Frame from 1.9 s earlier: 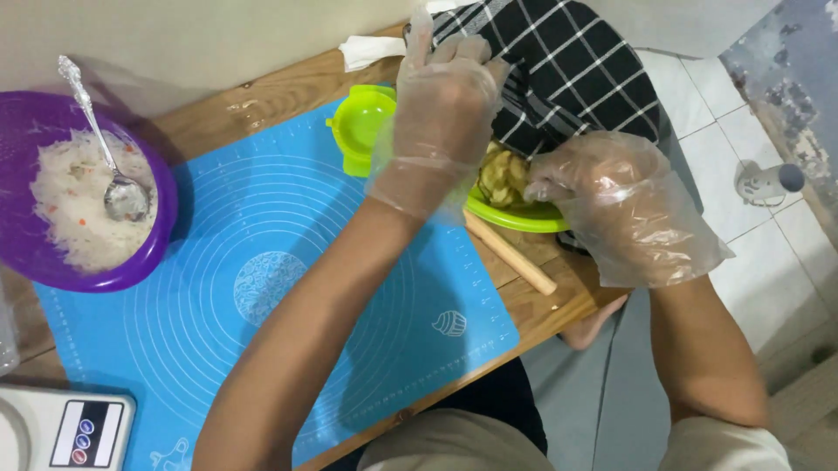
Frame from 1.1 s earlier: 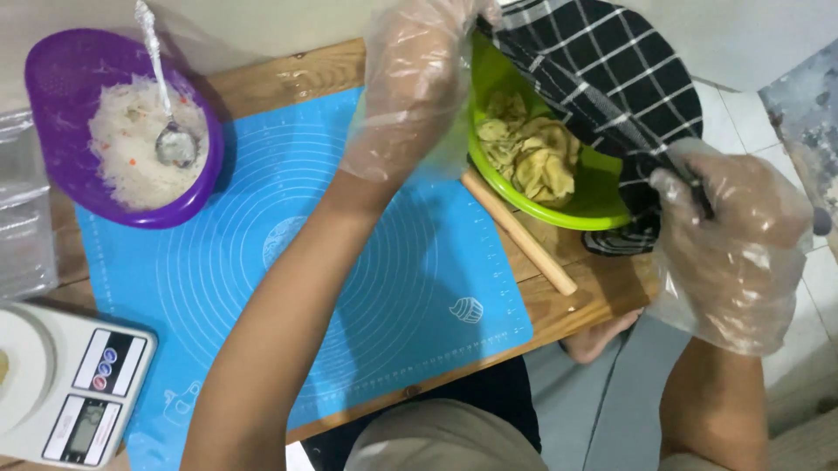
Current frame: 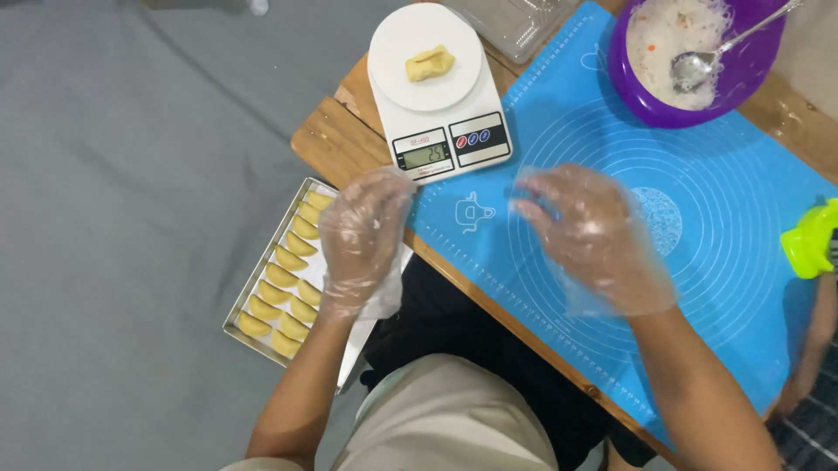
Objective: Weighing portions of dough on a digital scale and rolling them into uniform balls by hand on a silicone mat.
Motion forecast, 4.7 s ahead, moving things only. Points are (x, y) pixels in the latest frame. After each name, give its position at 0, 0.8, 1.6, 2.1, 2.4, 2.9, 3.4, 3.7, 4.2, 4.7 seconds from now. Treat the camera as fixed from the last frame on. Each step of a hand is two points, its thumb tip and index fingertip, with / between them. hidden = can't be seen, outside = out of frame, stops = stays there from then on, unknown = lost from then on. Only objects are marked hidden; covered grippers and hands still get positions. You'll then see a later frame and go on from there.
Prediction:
small piece of yellow dough: (429, 63) (443, 57) (695, 184) (732, 219) (724, 208) (720, 204) (727, 200) (712, 210) (719, 209) (710, 207)
left hand: (410, 191)/(412, 180) (433, 74)/(434, 74) (730, 185)/(740, 165) (764, 235)/(808, 192) (770, 220)/(789, 192) (771, 187)/(788, 173) (769, 184)/(800, 167) (760, 214)/(779, 185) (758, 210)/(774, 189) (743, 202)/(746, 185)
right hand: (519, 201)/(518, 187) (459, 125)/(519, 66) (705, 192)/(736, 168) (770, 214)/(783, 206) (755, 209)/(750, 205) (727, 201)/(775, 179) (746, 199)/(776, 181) (744, 205)/(756, 194) (750, 199)/(761, 192) (759, 199)/(771, 198)

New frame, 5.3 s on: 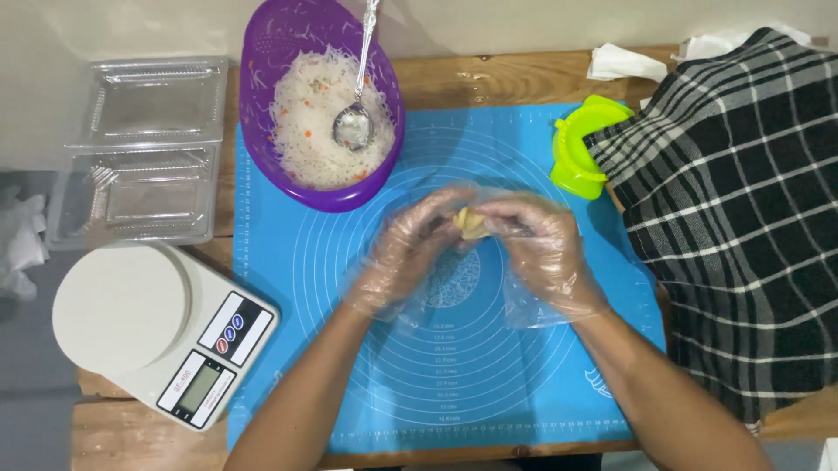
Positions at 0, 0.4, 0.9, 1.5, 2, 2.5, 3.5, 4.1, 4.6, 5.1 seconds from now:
left hand: (472, 229)/(485, 188) (478, 237)/(491, 208) (480, 229)/(477, 196) (497, 237)/(495, 198) (484, 231)/(474, 188) (469, 223)/(480, 191) (482, 232)/(476, 199) (481, 229)/(481, 191) (489, 233)/(485, 206) (482, 236)/(475, 183)
right hand: (473, 222)/(480, 205) (486, 207)/(492, 197) (483, 213)/(493, 190) (483, 195)/(467, 197) (474, 215)/(487, 200) (484, 215)/(482, 216) (476, 210)/(470, 209) (486, 205)/(488, 196) (486, 207)/(478, 200) (470, 219)/(483, 197)

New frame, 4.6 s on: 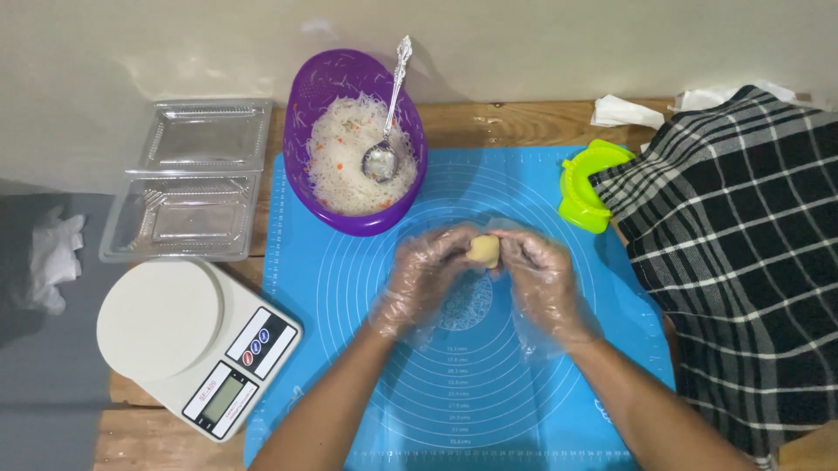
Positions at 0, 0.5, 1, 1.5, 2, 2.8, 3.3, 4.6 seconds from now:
left hand: (501, 263)/(497, 238) (494, 266)/(488, 217) (501, 270)/(497, 231) (490, 260)/(489, 236) (487, 256)/(492, 231) (488, 263)/(489, 220) (492, 260)/(495, 226) (476, 243)/(477, 234)
right hand: (498, 240)/(491, 233) (483, 251)/(495, 230) (492, 242)/(495, 230) (487, 246)/(494, 231) (496, 238)/(507, 226) (478, 248)/(487, 227) (493, 238)/(497, 232) (469, 255)/(486, 235)

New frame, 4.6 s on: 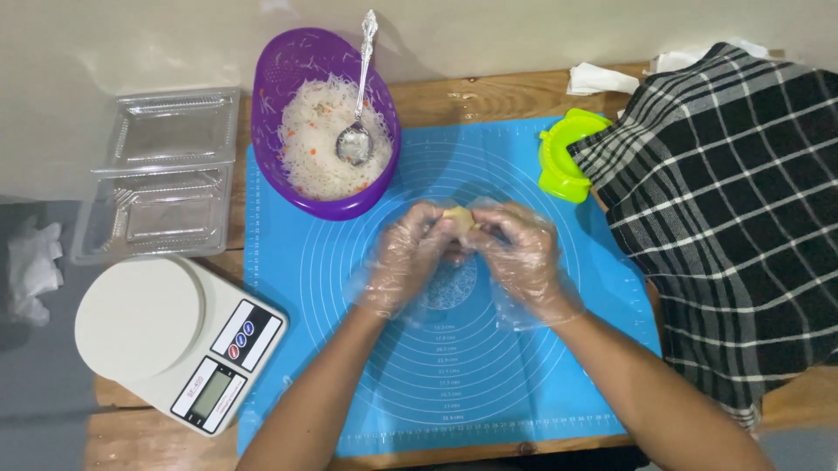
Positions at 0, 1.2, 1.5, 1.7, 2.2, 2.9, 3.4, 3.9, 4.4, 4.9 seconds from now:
left hand: (458, 219)/(459, 210) (448, 206)/(455, 192) (457, 220)/(466, 204) (451, 217)/(464, 203) (451, 209)/(461, 197) (464, 210)/(482, 194) (472, 224)/(477, 190) (468, 228)/(475, 201) (463, 219)/(467, 204) (464, 228)/(474, 217)
right hand: (451, 230)/(467, 209) (462, 225)/(471, 206) (474, 215)/(476, 211) (473, 216)/(482, 204) (473, 208)/(473, 196) (482, 214)/(485, 207) (452, 224)/(470, 192) (474, 215)/(475, 204) (458, 227)/(467, 208) (475, 217)/(476, 207)

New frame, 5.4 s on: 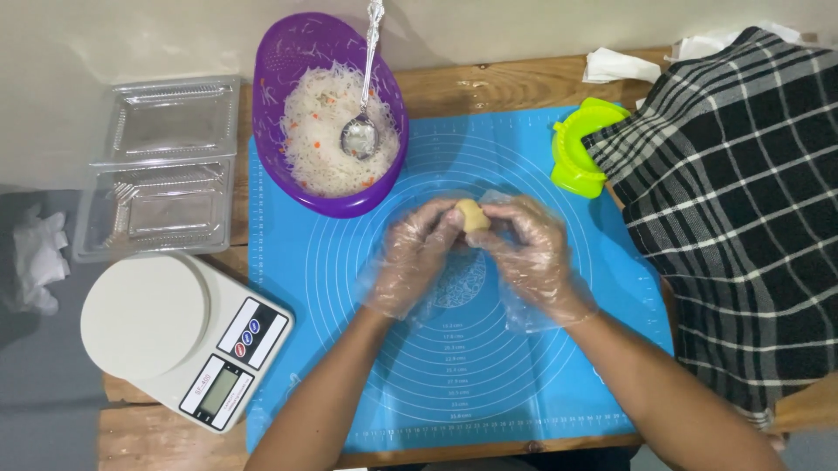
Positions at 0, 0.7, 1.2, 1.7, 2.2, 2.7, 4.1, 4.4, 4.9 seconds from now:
left hand: (464, 205)/(470, 198) (464, 209)/(474, 182) (471, 222)/(482, 188) (456, 209)/(469, 185) (467, 218)/(485, 192) (461, 215)/(476, 191) (478, 215)/(488, 194) (467, 210)/(480, 197) (471, 216)/(488, 202)
right hand: (466, 232)/(482, 202) (474, 218)/(477, 202) (488, 208)/(485, 205) (466, 230)/(477, 204) (483, 212)/(486, 206) (468, 227)/(481, 212) (473, 226)/(481, 214) (466, 217)/(475, 207) (471, 223)/(479, 216)

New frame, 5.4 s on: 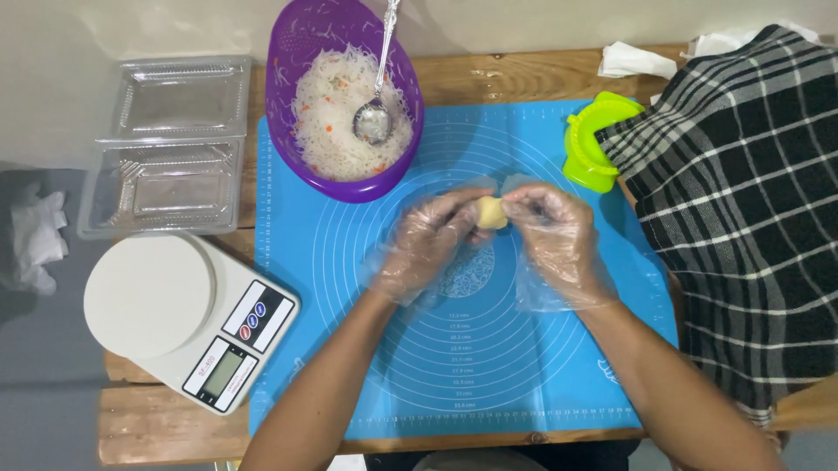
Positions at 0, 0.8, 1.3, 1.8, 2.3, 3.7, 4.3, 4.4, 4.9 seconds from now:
left hand: (479, 204)/(494, 184) (492, 215)/(500, 188) (474, 195)/(486, 172) (480, 207)/(499, 201) (475, 196)/(491, 209) (481, 208)/(492, 207) (477, 190)/(483, 224) (478, 196)/(485, 224) (468, 196)/(477, 197)
right hand: (497, 201)/(507, 193) (492, 208)/(494, 201) (468, 226)/(482, 197) (488, 208)/(494, 198) (476, 224)/(482, 208) (482, 207)/(487, 201) (480, 215)/(486, 203) (485, 211)/(491, 203) (480, 211)/(482, 194)

